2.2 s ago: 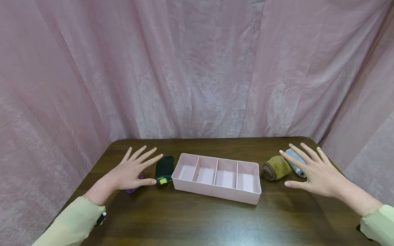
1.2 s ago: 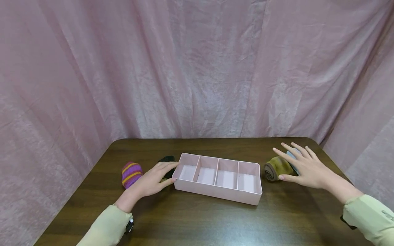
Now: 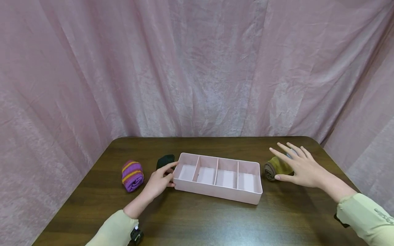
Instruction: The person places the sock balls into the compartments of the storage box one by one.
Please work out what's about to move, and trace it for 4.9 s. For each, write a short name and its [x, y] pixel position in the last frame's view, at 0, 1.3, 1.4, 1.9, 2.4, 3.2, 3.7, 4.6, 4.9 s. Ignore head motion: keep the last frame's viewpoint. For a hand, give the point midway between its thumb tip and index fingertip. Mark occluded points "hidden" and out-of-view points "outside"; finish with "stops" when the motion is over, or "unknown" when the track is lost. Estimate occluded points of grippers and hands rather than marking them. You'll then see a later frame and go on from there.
olive-brown sock ball: [278, 168] [278, 168] [277, 168] [279, 170] [278, 173] [276, 176] [275, 176] [272, 176] [271, 174]
left hand: [174, 168] [171, 176] stops
right hand: [269, 162] [270, 165] [272, 165] [279, 167] [278, 171] [272, 172] [271, 173] [269, 174] [267, 171]

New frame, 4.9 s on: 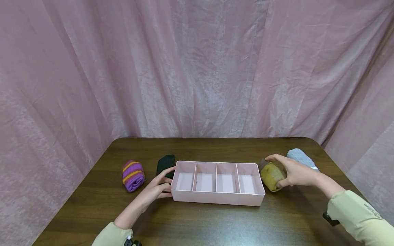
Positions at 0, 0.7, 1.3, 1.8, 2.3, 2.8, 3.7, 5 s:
olive-brown sock ball: [272, 175] [267, 164] [255, 169] [250, 176] [248, 178] [249, 181] stops
right hand: [268, 172] [265, 161] [253, 165] [247, 172] [245, 175] [245, 173] [283, 152] [292, 159]

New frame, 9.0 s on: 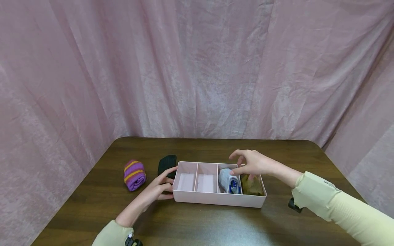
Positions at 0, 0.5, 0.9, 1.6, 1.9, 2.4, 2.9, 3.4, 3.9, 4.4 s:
left hand: [174, 174] [174, 174] [174, 174] [175, 174] [174, 174] [174, 174] [174, 174] [174, 175] [149, 167] [130, 164]
right hand: [228, 166] [228, 167] [235, 161] [252, 165] [256, 175] [256, 179] stops

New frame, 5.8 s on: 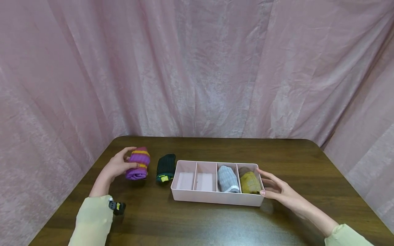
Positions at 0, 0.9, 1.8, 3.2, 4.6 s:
purple and orange striped sock ball: [139, 163] [173, 159] [204, 172] [205, 176] [206, 179]
left hand: [137, 156] [173, 151] [205, 164] [204, 171] [204, 175]

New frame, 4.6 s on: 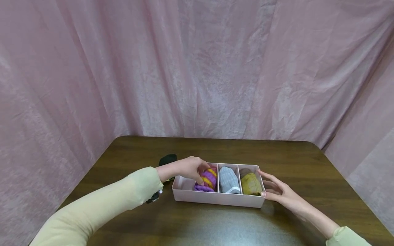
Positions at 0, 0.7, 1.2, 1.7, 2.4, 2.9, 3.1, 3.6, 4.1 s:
left hand: [205, 176] [199, 160] [186, 151] [170, 147] [166, 163] [168, 164] [168, 164] [166, 158] [167, 150]

